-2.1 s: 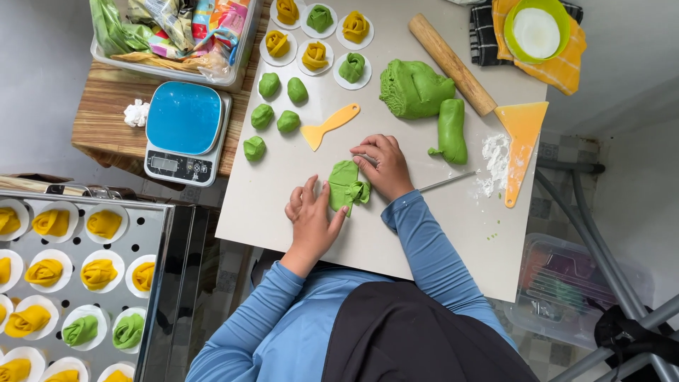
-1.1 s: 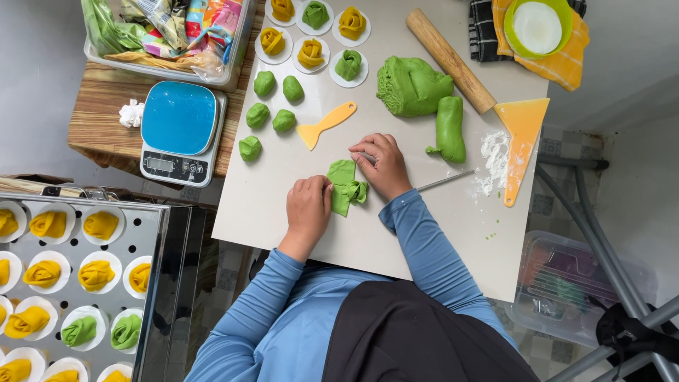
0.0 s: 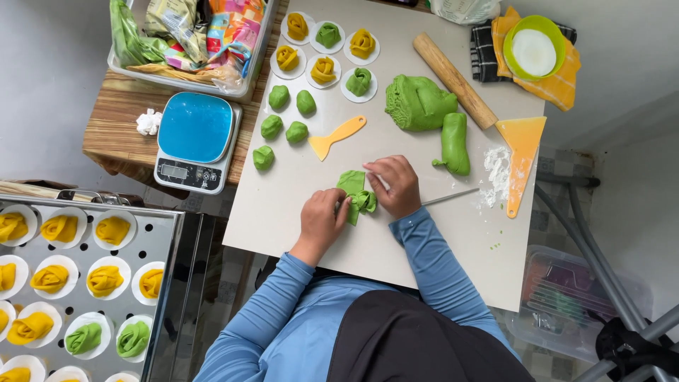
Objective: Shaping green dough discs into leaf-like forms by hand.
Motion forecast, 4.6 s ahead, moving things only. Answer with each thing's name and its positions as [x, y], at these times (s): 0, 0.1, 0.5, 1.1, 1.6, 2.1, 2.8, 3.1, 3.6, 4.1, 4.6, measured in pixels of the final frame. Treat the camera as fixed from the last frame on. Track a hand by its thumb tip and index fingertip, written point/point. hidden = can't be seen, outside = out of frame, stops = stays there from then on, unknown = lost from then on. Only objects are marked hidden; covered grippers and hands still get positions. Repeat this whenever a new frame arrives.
left hand: [349, 200]/[343, 199] [347, 203]/[344, 196] [346, 204]/[339, 194] [344, 206]/[340, 208] [348, 208]/[344, 207] [348, 208]/[347, 203] [349, 207]/[340, 210] [349, 209]/[343, 211] [351, 209]/[340, 211] [354, 212]/[341, 207] [350, 212]/[342, 214]
right hand: [366, 172]/[364, 165] [353, 189]/[348, 177] [343, 195]/[348, 192] [343, 201]/[339, 185] [348, 204]/[343, 193] [349, 205]/[357, 201] [348, 197]/[350, 194] [350, 196]/[351, 195] stops

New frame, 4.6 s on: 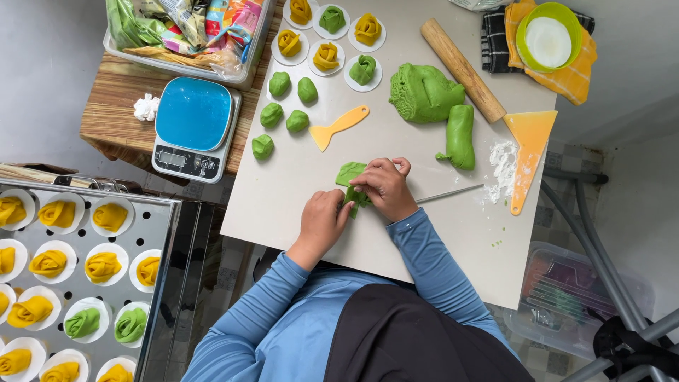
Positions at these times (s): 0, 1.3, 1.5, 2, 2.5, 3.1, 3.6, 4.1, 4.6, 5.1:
left hand: [350, 205]/[341, 206] [350, 211]/[345, 209] [352, 208]/[345, 209] [352, 210]/[348, 205] [348, 210]/[343, 204] [354, 213]/[353, 207] [359, 208]/[354, 201] stops
right hand: [353, 187]/[353, 183] [359, 178]/[358, 176] [361, 178]/[360, 174] [362, 178]/[361, 173] [363, 176]/[363, 173] [363, 175]/[362, 173] [366, 179]/[367, 175] [370, 183]/[369, 183] [375, 187]/[377, 184] [375, 191]/[377, 188]

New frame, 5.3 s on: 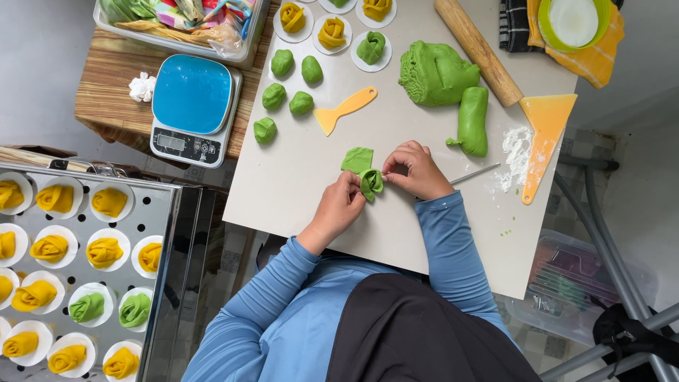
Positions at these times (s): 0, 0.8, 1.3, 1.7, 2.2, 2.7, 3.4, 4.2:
left hand: [358, 195]/[361, 186] [360, 195]/[362, 188] [361, 194]/[361, 191] [364, 185]/[362, 194] [364, 186]/[362, 194] [369, 179]/[361, 194] [370, 172]/[362, 193] [373, 172]/[360, 169]
right hand: [381, 179]/[385, 173] [367, 209]/[376, 204] [370, 201]/[377, 199] [375, 198]/[379, 198] [380, 194]/[379, 192] [382, 192]/[385, 191] [381, 186]/[392, 188] [381, 181]/[392, 186]

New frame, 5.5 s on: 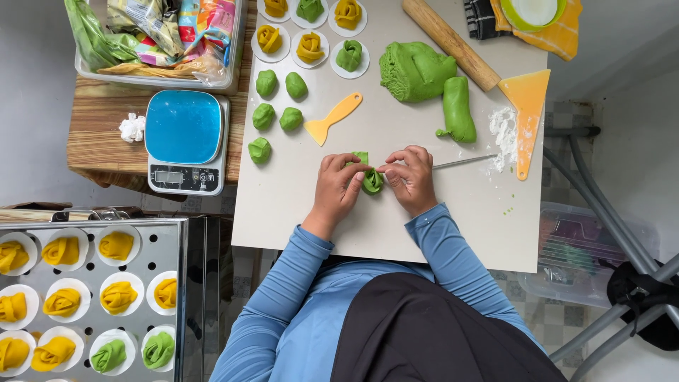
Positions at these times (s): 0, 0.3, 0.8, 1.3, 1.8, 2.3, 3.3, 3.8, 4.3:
left hand: [360, 173]/[369, 169] [348, 165]/[346, 151] [351, 167]/[350, 150] [349, 165]/[349, 150] [350, 164]/[346, 153] [350, 162]/[351, 160] [350, 166]/[348, 167] [352, 168]/[347, 163] [350, 172]/[344, 167]
right hand: [387, 171]/[380, 171] [389, 161]/[383, 160] [365, 148]/[363, 141] [355, 154]/[360, 151] [352, 156]/[355, 153] [354, 158]/[359, 155] [356, 161]/[357, 151] [356, 161]/[356, 154] [360, 163]/[365, 162]

